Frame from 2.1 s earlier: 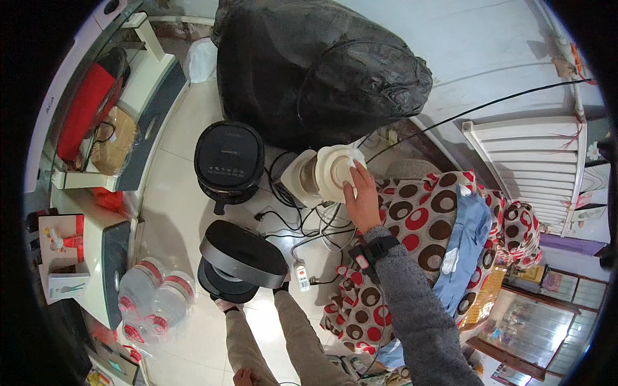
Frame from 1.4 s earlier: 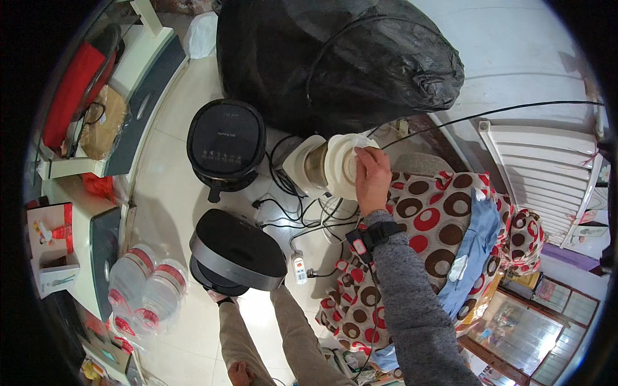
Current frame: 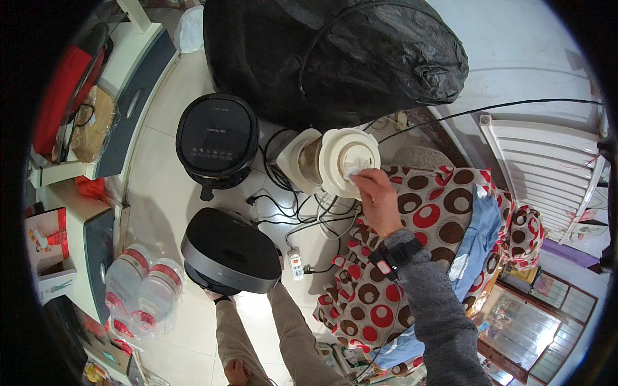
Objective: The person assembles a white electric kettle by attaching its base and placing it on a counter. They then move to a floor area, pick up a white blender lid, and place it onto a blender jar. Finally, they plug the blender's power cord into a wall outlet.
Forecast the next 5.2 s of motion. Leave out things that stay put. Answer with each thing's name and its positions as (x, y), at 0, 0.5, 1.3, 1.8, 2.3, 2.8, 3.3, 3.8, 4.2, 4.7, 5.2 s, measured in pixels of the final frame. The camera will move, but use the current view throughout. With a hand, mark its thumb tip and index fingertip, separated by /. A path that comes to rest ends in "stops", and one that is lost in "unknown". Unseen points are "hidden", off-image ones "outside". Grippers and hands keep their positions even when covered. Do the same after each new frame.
small white tissue: (351, 174) (345, 154) (354, 148) (365, 158) (361, 164) (367, 165) (371, 158) (370, 164) (368, 173) (366, 157) (343, 131)
right hand: (363, 186)/(356, 174) (353, 170)/(345, 160) (360, 161)/(353, 151) (368, 172)/(363, 163) (366, 177)/(360, 168) (373, 180)/(368, 171) (373, 171)/(369, 159) (372, 176)/(368, 167) (376, 185)/(372, 177) (370, 169)/(366, 156) (357, 142)/(351, 136)

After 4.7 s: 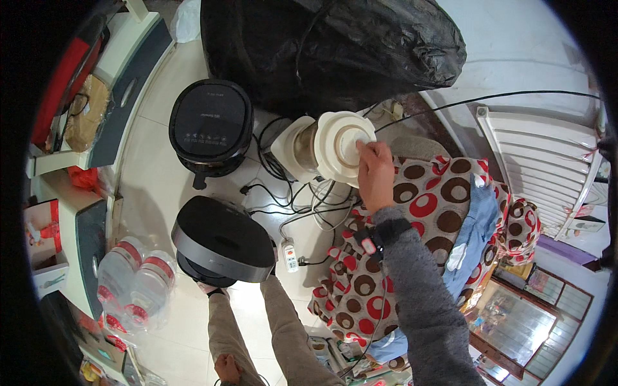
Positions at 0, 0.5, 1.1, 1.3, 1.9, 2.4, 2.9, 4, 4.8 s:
small white tissue: (360, 142) (336, 115) (362, 118) (373, 129) (372, 161) (341, 151) (331, 119) (336, 109) (316, 152)
right hand: (365, 154)/(360, 141) (351, 126)/(345, 120) (369, 127)/(366, 120) (377, 142)/(376, 136) (365, 174)/(368, 167) (333, 166)/(334, 157) (333, 125)/(334, 120) (336, 115)/(342, 115) (327, 172)/(323, 162)

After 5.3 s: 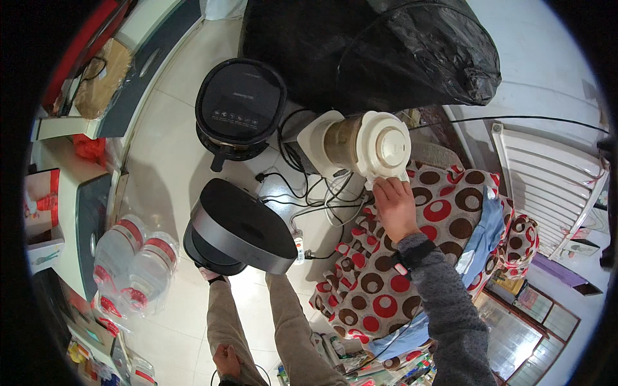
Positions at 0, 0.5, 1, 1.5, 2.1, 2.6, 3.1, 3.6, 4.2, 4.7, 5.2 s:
small white tissue: (371, 182) (359, 162) (359, 164) (353, 167) (355, 154) (373, 185) (348, 165) (387, 183) (402, 165) (403, 155) (398, 123)
right hand: (378, 200)/(376, 188) (366, 186)/(364, 175) (361, 184)/(362, 178) (357, 190)/(358, 182) (356, 181)/(357, 170) (379, 205)/(379, 198) (356, 179)/(357, 170) (393, 199)/(394, 189) (405, 169)/(406, 166) (408, 155)/(408, 153) (405, 127)/(403, 127)

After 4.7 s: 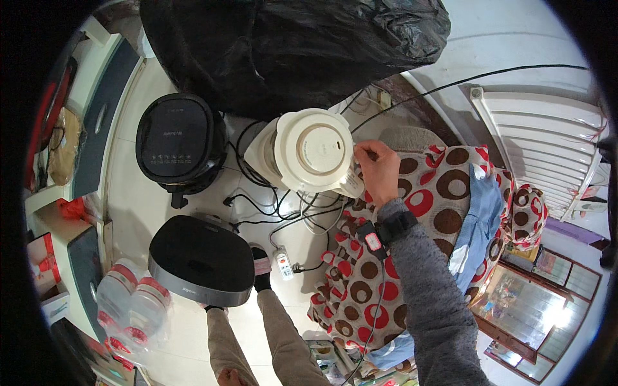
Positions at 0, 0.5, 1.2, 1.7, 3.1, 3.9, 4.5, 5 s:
small white tissue: (353, 152) (338, 115) (309, 117) (284, 119) (308, 157) (320, 124) (330, 122) (352, 232)
left hand: (234, 370)/(230, 365) (239, 371)/(239, 368) (241, 371)/(243, 375) (236, 371)/(238, 375) outside outside outside/(242, 384) (237, 381)/(235, 384)
right hand: (358, 150)/(359, 148) (346, 118)/(345, 118) (293, 120)/(292, 119) (282, 151)/(276, 146) (320, 165)/(317, 159) (322, 125)/(322, 119) (341, 125)/(342, 121) (361, 237)/(364, 233)

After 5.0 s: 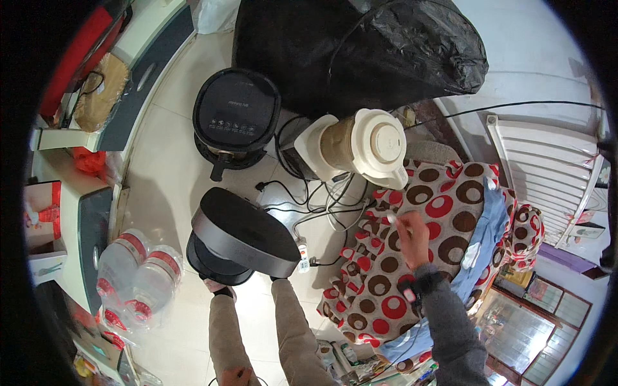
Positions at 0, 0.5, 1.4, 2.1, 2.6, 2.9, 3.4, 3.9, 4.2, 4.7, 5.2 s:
small white tissue: (391, 219) (407, 336) (406, 329) (406, 327) (405, 331) (405, 330) stops
left hand: (245, 369)/(242, 373) (232, 367)/(230, 374) (238, 380)/(230, 382) (267, 346)/(263, 354) (270, 305)/(264, 314) (263, 297)/(255, 302) (249, 311)/(244, 314) outside outside/(267, 382) (261, 380)/(265, 375) (256, 376)/(260, 371)
right hand: (399, 224)/(401, 221) (411, 336)/(412, 337) (408, 332)/(409, 333) (408, 331)/(410, 330) (406, 334)/(408, 333) (406, 334)/(409, 332) (407, 335)/(409, 335) stops

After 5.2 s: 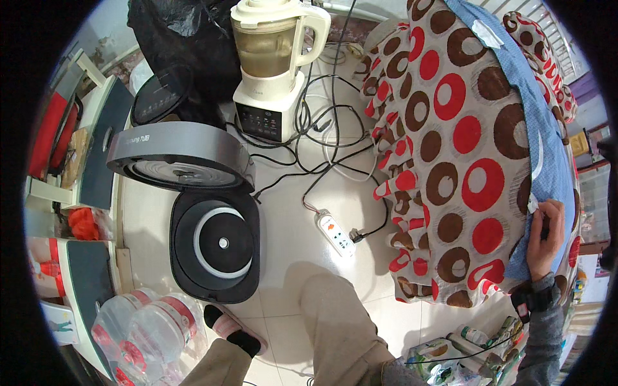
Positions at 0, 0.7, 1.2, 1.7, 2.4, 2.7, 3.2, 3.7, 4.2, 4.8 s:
small white tissue: (532, 205) (532, 204) (533, 204) (532, 204) (530, 204) (527, 202) (479, 228) (333, 161) (316, 133) (318, 123)
left hand: outside outside outside outside outside outside (119, 265)/(133, 268) (153, 246)/(165, 256) (185, 242)/(193, 251) (206, 254)/(210, 261)
right hand: (541, 212)/(543, 206) (541, 212)/(543, 207) (541, 212)/(543, 207) (541, 212)/(543, 207) (538, 213)/(541, 209) (532, 212)/(536, 207) (485, 233)/(487, 231) (336, 164)/(337, 165) (319, 134)/(320, 137) (318, 125)/(319, 124)

